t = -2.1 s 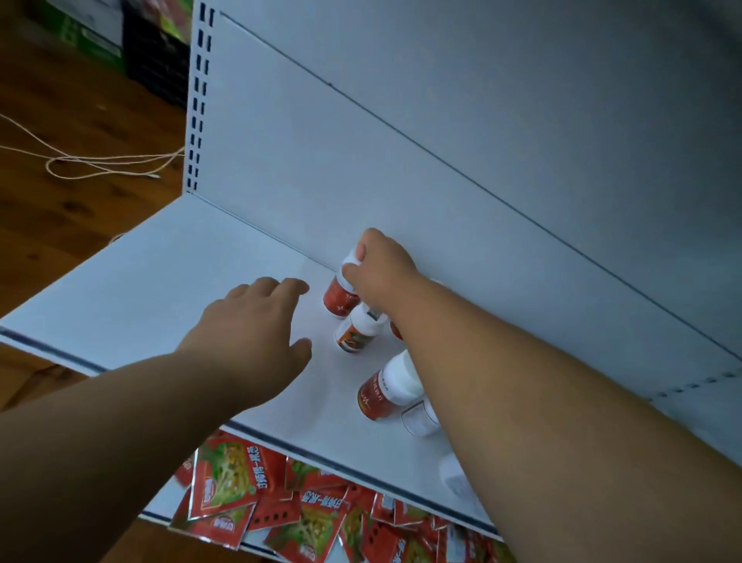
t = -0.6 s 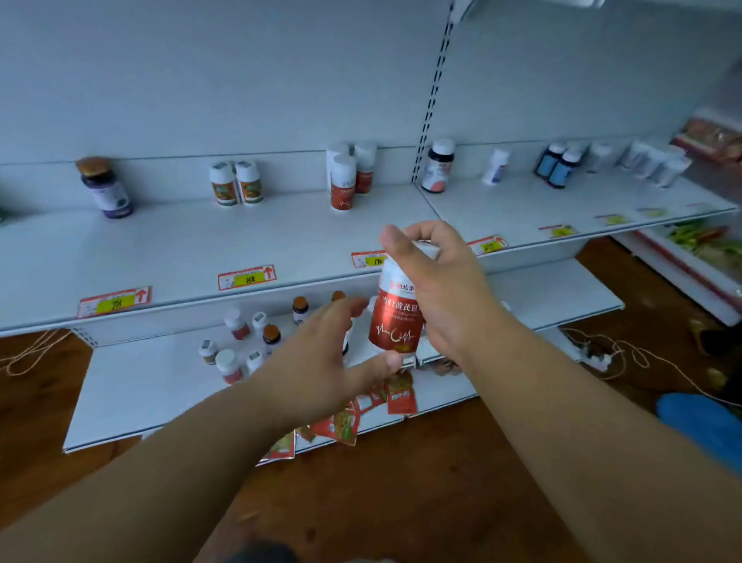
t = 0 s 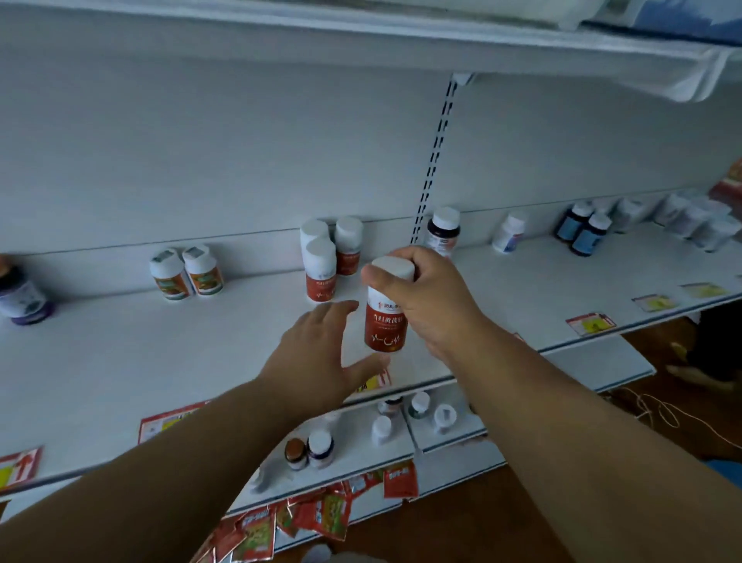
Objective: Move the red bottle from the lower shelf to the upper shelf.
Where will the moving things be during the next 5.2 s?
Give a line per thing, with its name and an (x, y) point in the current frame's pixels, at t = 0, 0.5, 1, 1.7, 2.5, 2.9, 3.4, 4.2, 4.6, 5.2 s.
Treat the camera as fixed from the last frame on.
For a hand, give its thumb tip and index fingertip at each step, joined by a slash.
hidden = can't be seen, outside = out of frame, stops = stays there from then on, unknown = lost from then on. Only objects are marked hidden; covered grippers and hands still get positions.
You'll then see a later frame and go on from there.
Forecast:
red bottle with white cap: (388, 305) (354, 270) (348, 270) (356, 253) stops
red bottle with white cap: (185, 472) (185, 472) (185, 472) (185, 472) (185, 472) (181, 477) (153, 529) outside (362, 479) (330, 291)
left hand: (390, 355)/(358, 300) (343, 293)/(328, 238) (340, 295)/(327, 238) (258, 489)/(240, 422) outside/(36, 554) (139, 539)/(130, 496) outside/(103, 536) outside outside/(340, 453) (348, 347)/(312, 304)
right hand: (359, 269)/(377, 259) (346, 265)/(357, 238) (337, 265)/(353, 239) (274, 394)/(286, 360) outside/(96, 541) (162, 491)/(173, 461) (139, 518)/(150, 500) outside (340, 445)/(358, 407) (326, 282)/(328, 256)

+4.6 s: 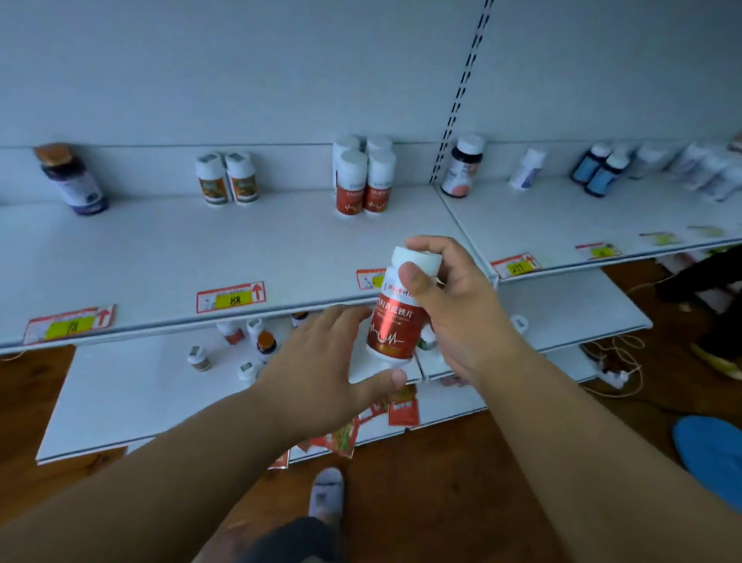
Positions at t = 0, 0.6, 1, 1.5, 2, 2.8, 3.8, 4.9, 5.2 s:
red bottle with white cap: (401, 305) (362, 195) (352, 199) stops
small white bottle with orange label: (198, 359) (198, 359) (198, 359) (198, 359) (198, 359) (198, 359) (107, 450) (161, 255) (199, 206)
left hand: (407, 372)/(378, 303) (376, 246)/(343, 210) (371, 235)/(331, 207) (339, 265)/(305, 223) (238, 397)/(200, 341) (152, 408)/(133, 376) (83, 490)/(93, 430) (143, 325)/(144, 255) (197, 256)/(180, 208)
right hand: (389, 263)/(403, 244) (361, 180)/(363, 157) (354, 192)/(355, 170) (344, 220)/(357, 193) (224, 341)/(228, 299) (166, 391)/(179, 371) (70, 440)/(99, 422) (127, 225)/(129, 205) (169, 189)/(185, 163)

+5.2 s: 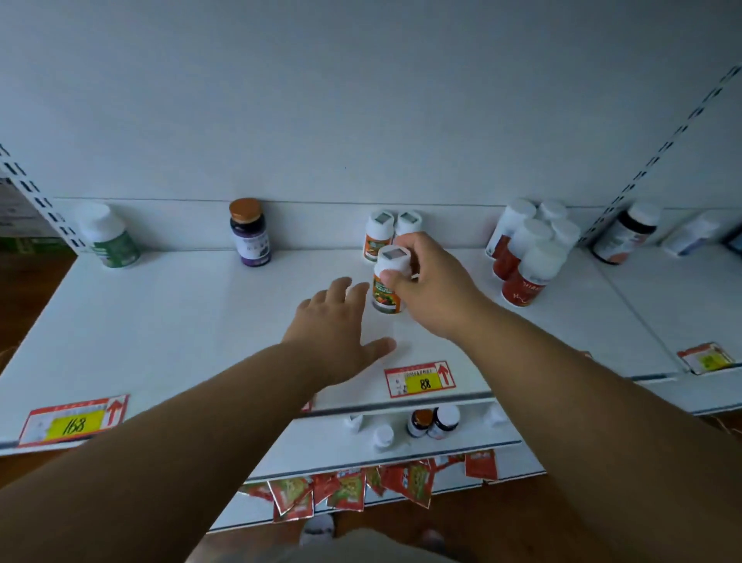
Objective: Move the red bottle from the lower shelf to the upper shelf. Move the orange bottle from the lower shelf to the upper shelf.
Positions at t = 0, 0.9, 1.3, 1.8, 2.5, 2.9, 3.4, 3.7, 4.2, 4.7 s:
small white bottle with orange label: (391, 279) (381, 254) stops
white bottle with blue label: (383, 438) (383, 438) (383, 438) (383, 438) (383, 438) (380, 436) outside outside outside outside
left hand: (397, 338)/(368, 278) (386, 293)/(361, 255) (374, 374)/(346, 315) (362, 557)/(355, 476) (347, 488)/(344, 447) (365, 474)/(359, 436) outside outside outside outside
right hand: (383, 268)/(392, 238) (382, 269)/(393, 238) (382, 326)/(393, 287) (388, 507)/(401, 467) (370, 457)/(387, 426) (368, 444)/(381, 420) outside outside outside outside

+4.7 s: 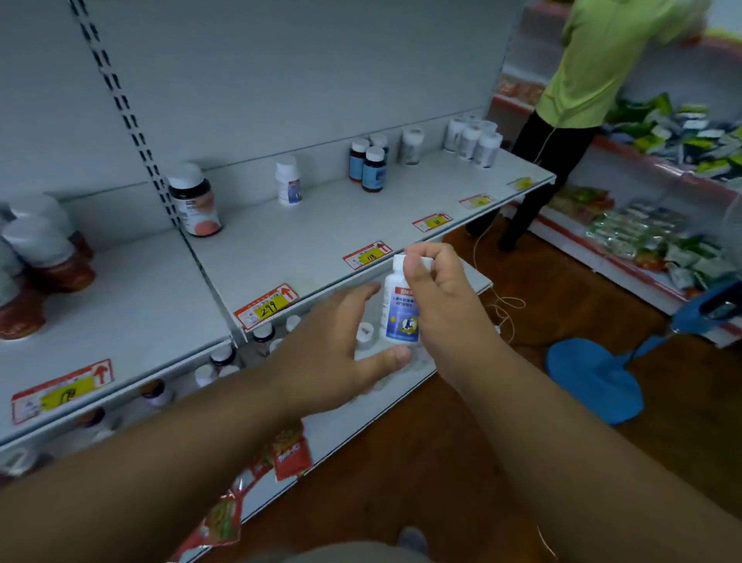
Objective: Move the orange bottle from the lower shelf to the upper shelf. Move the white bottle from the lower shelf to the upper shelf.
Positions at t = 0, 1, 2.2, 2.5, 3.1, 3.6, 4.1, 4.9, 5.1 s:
white bottle with blue label: (405, 301) (325, 180) (312, 175) stops
small white bottle with orange label: (20, 532) (20, 532) (20, 532) (20, 532) (20, 532) (20, 532) (10, 538) outside hidden
left hand: (414, 348)/(393, 280) (333, 194)/(296, 152) (316, 278)/(267, 239) (261, 415)/(180, 381) outside outside outside unknown
right hand: (409, 254)/(402, 257) (325, 170)/(330, 164) (295, 213)/(288, 195) (230, 353)/(210, 322) outside outside outside outside unknown

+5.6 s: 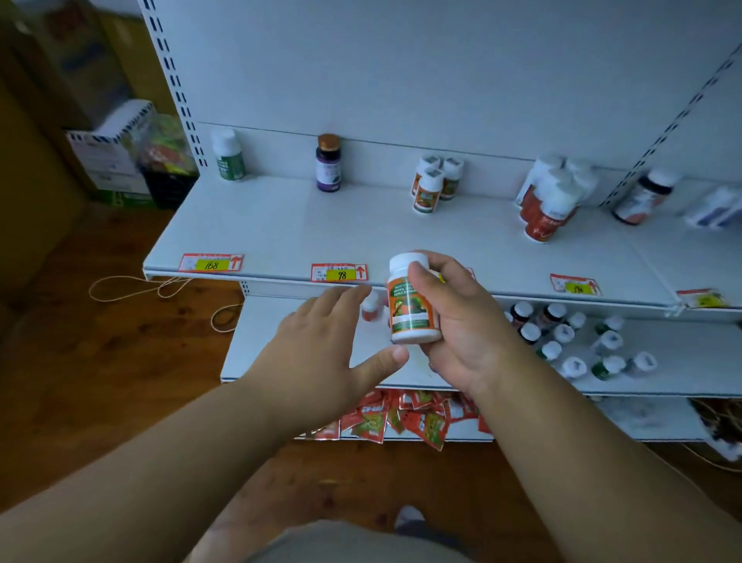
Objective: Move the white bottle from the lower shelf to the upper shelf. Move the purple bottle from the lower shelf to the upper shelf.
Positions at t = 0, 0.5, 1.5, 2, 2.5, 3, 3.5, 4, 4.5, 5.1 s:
small white bottle with orange label: (412, 298) (457, 224) (454, 188) stops
purple bottle with copper cap: (402, 327) (402, 327) (402, 327) (402, 327) (402, 327) (401, 329) (383, 359) (412, 406) (424, 320) (407, 208)
left hand: (407, 344)/(373, 277) (462, 249)/(434, 206) (442, 219)/(438, 170) (351, 331)/(362, 291) (363, 379)/(367, 343) (375, 355)/(376, 329) (371, 370)/(367, 347) (386, 416)/(384, 377) (392, 343)/(399, 292) (403, 239)/(381, 208)
right hand: (408, 264)/(404, 256) (452, 203)/(459, 189) (452, 195)/(468, 175) (387, 293)/(402, 275) (384, 372)/(400, 357) (393, 334)/(408, 319) (386, 346)/(391, 339) (433, 371)/(415, 357) (449, 272)/(427, 266) (399, 187)/(411, 174)

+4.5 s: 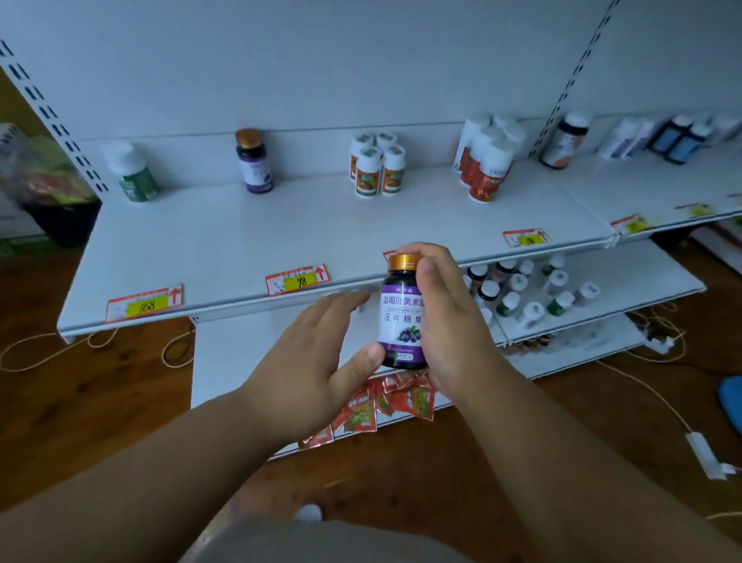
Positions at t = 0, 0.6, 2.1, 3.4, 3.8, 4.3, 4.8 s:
purple bottle with copper cap: (405, 312) (355, 198) (282, 150) stops
purple bottle with copper cap: (415, 330) (415, 330) (415, 330) (411, 332) (401, 340) (451, 369) (400, 239)
left hand: (381, 347)/(370, 288) (360, 230)/(326, 200) (407, 294)/(397, 247) (396, 350)/(395, 323) (397, 349)/(389, 321) (450, 391)/(409, 343) (398, 292)/(359, 230)
right hand: (419, 256)/(395, 254) (341, 174)/(349, 157) (429, 252)/(438, 223) (409, 337)/(417, 326) (395, 338)/(404, 332) (458, 333)/(431, 340) (403, 189)/(396, 201)

